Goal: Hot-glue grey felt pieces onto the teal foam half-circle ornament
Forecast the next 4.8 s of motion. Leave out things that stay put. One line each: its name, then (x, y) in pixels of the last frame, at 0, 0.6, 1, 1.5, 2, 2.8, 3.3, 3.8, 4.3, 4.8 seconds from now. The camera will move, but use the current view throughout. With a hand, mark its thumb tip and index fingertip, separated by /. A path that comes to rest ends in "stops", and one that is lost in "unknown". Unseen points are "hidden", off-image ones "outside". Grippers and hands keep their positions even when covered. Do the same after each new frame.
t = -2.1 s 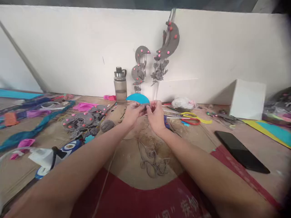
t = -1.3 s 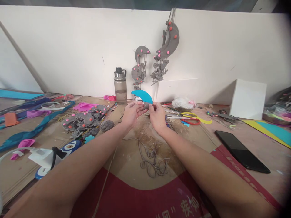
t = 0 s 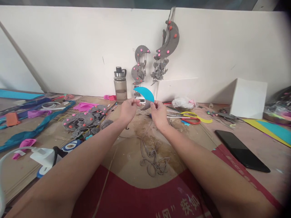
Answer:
teal foam crescent: (146, 93) (146, 93) (143, 95) (142, 97) (136, 104) (134, 104) (135, 104) (136, 105) (137, 105) (139, 106)
blue hot glue gun: (168, 121) (168, 121) (168, 121) (168, 121) (168, 121) (168, 121) (162, 116) (160, 114) (159, 112) (156, 115)
loose grey yarn strand: (153, 161) (153, 161) (152, 161) (153, 161) (151, 160) (148, 147) (154, 164) (154, 164) (156, 166) (157, 167)
left hand: (136, 105)/(140, 103) (142, 103)/(144, 103) (146, 102)/(144, 105) (146, 104)/(144, 105) (139, 109)/(137, 111) (136, 109)/(135, 110) (138, 110)/(136, 111) (139, 111)/(137, 111) (140, 110)/(138, 112) (142, 112)/(141, 114)
right hand: (152, 102)/(150, 104) (152, 102)/(150, 104) (150, 103)/(148, 106) (149, 105)/(146, 107) (143, 116)/(145, 111) (157, 200)/(154, 184) (162, 116)/(164, 119) unknown

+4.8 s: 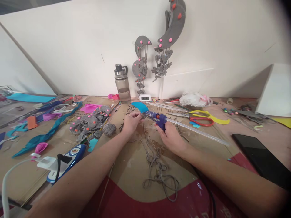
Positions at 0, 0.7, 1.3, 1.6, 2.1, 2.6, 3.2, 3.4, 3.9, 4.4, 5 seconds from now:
teal foam crescent: (141, 107) (143, 108) (143, 108) (144, 108) (141, 107) (140, 106) (138, 106) (137, 105) (137, 104) (142, 105) (148, 107)
blue hot glue gun: (158, 119) (158, 119) (158, 120) (158, 120) (158, 119) (159, 119) (160, 118) (161, 118) (166, 113) (161, 118) (174, 121)
right hand: (157, 125)/(157, 120) (157, 126)/(157, 120) (157, 126)/(157, 120) (156, 127)/(157, 120) (157, 126)/(157, 119) (157, 125)/(158, 118) (158, 125)/(159, 119) (159, 125)/(159, 120) (161, 119)/(164, 119) (163, 117)/(165, 117) (152, 118)/(154, 119)

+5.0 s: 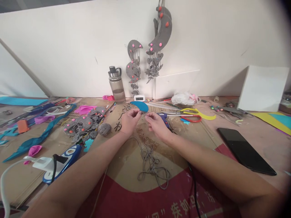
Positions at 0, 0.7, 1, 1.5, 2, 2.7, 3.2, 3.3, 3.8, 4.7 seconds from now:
teal foam crescent: (141, 106) (141, 106) (141, 106) (142, 106) (142, 108) (143, 108) (144, 107) (145, 107) (148, 104) (153, 108)
left hand: (141, 113)/(141, 112) (143, 112)/(143, 114) (144, 113)/(142, 115) (144, 113)/(142, 116) (143, 115)/(141, 115) (143, 114)/(142, 115) (145, 115)/(144, 114) (147, 116)/(146, 115) (148, 117)/(144, 116) (146, 116)/(144, 116)
right hand: (145, 116)/(147, 117) (151, 114)/(151, 117) (152, 114)/(152, 116) (151, 114)/(151, 115) (150, 115)/(150, 116) (151, 114)/(151, 116) (152, 113)/(152, 115) (153, 113)/(153, 115) (155, 112)/(154, 114) (149, 118)/(148, 117)

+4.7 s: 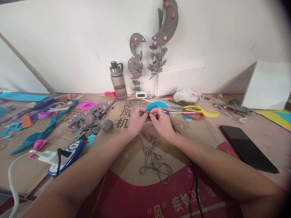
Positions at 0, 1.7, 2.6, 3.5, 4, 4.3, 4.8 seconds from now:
teal foam crescent: (156, 105) (134, 99) (137, 100) (139, 101) (140, 102) stops
loose grey yarn strand: (154, 162) hidden (145, 165) stops
left hand: (149, 113)/(146, 112) (131, 105)/(131, 107) (134, 106)/(133, 107) (137, 107)/(136, 108) stops
right hand: (151, 115)/(150, 114) (133, 192)/(128, 163) (145, 125)/(146, 125) (145, 129)/(150, 129) (144, 126)/(148, 127) (143, 128)/(148, 127) (147, 131)/(144, 131)

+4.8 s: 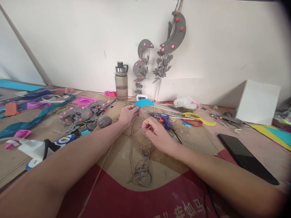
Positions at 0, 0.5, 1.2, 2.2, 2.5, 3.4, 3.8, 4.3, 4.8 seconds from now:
blue hot glue gun: (164, 119) (164, 117) (166, 104) (156, 112) stops
left hand: (140, 107)/(138, 109) (137, 105)/(135, 107) (138, 106)/(136, 108) (144, 110)/(143, 111) (145, 111)/(142, 112) (145, 110)/(143, 112) (145, 109)/(142, 111) (144, 108)/(142, 110) (142, 107)/(141, 109)
right hand: (148, 130)/(145, 130) (160, 119)/(169, 123) (162, 112)/(163, 111) (154, 120)/(153, 115) (154, 120)/(154, 115) (154, 120)/(154, 117) (155, 120)/(154, 116) stops

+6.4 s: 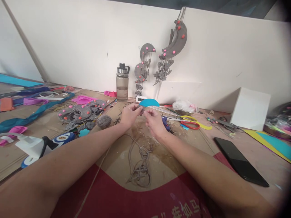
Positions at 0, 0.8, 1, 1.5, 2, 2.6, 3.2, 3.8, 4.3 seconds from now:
right hand: (144, 112)/(146, 113) (146, 111)/(145, 113) (147, 111)/(146, 113) (148, 110)/(147, 112) (149, 109)/(148, 111) (150, 108)/(148, 111) stops

